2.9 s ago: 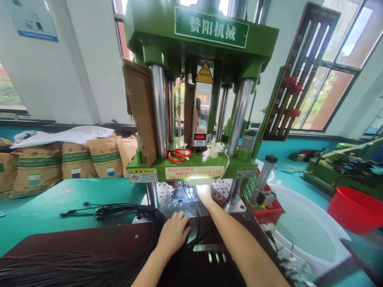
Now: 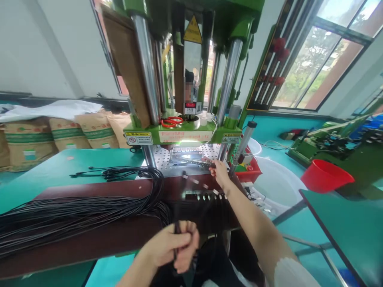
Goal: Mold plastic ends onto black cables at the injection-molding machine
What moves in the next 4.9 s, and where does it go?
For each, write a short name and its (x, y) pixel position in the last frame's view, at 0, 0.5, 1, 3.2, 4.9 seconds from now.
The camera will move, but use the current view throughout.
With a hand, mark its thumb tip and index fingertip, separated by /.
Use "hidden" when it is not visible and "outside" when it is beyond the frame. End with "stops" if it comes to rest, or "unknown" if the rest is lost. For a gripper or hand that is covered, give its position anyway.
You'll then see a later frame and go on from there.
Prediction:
metal connector holder bar: (195, 163) (205, 181) stops
bunch of black cables with metal tips: (213, 217) (213, 217) (213, 221) (192, 170) (192, 172)
right hand: (214, 160)/(213, 162) (227, 186)/(226, 183) (231, 196)/(222, 192) unknown

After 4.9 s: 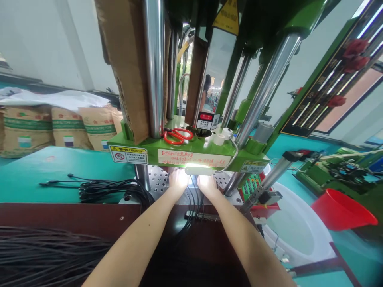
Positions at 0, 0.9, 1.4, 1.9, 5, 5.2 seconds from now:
left hand: (186, 174)/(187, 175) (192, 171)/(193, 174) (191, 186)/(191, 175) (192, 181)/(191, 173) unknown

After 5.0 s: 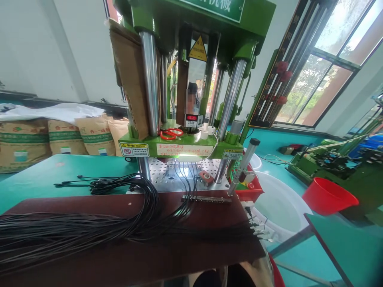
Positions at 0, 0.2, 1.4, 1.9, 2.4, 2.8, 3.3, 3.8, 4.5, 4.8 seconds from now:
bunch of black cables with metal tips: hidden hidden hidden hidden hidden (222, 229) (230, 222) (209, 273) (201, 281) (221, 280)
right hand: (244, 252)/(243, 243) (244, 251)/(244, 244) (242, 253)/(241, 243) (240, 254)/(241, 247) (243, 260)/(240, 247) (254, 275)/(248, 249) (256, 285)/(239, 257) (198, 270)/(196, 279) (224, 242)/(227, 240) (234, 258)/(231, 238)

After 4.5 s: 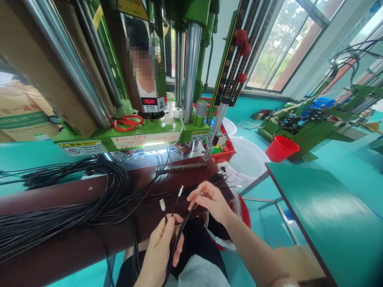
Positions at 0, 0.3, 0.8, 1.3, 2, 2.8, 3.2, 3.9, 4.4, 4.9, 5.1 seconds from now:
metal connector holder bar: (181, 167) (181, 167) (181, 167) (181, 167) (181, 167) (188, 178) (205, 180) (204, 182) (200, 179) (198, 184) (198, 184)
bunch of black cables with metal tips: (177, 231) (195, 225) (201, 236) (191, 222) (182, 212) (176, 211) (189, 212) (187, 210) (190, 214) (190, 221) (190, 221)
left hand: (176, 216)/(182, 218) (200, 224)/(196, 232) (211, 221)/(207, 233) (203, 207)/(201, 214) (186, 188)/(188, 193) (187, 189)/(188, 195) (205, 198)/(203, 204) (196, 190)/(197, 197) (200, 197)/(201, 204) (198, 202)/(197, 209) (198, 202)/(197, 209)
right hand: (196, 198)/(199, 195) (205, 208)/(203, 193) (203, 222)/(187, 196) (209, 192)/(202, 191) (193, 249)/(188, 252) (201, 188)/(197, 187) (210, 183)/(203, 178) (208, 186)/(203, 179) (207, 187)/(200, 181) (205, 189)/(198, 184) (204, 189)/(197, 184)

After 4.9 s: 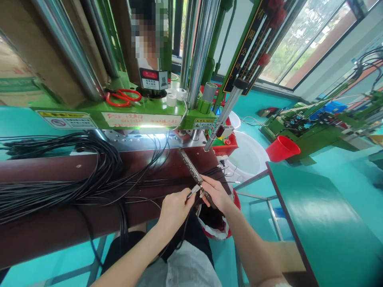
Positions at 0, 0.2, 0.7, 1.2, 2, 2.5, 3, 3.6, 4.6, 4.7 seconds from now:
bunch of black cables with metal tips: (183, 212) (183, 212) (178, 209) (177, 209) (173, 210) stops
left hand: (194, 195)/(191, 201) (194, 194)/(191, 201) (189, 186)/(189, 192) (192, 189)/(188, 198) (180, 178)/(178, 185) (188, 180)/(183, 189) (183, 181)/(183, 188) (178, 175)/(175, 182) stops

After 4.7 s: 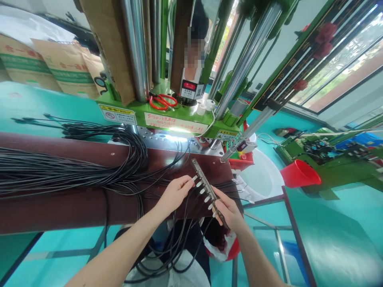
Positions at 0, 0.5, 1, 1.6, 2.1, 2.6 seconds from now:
metal connector holder bar: (208, 188) (202, 188) (208, 188) (190, 170) stops
bunch of black cables with metal tips: (186, 218) (182, 218) (192, 221) (189, 201) (190, 196) (190, 196)
left hand: (195, 181)/(193, 189) (190, 182)/(188, 191) (184, 190)/(186, 185) (157, 172)/(160, 173) (175, 144)/(177, 149) (176, 150)/(177, 152)
right hand: (216, 200)/(210, 187) (210, 203)/(205, 188) (221, 205)/(215, 195) (198, 171)/(191, 169) (206, 157)/(203, 160) (206, 157)/(203, 160)

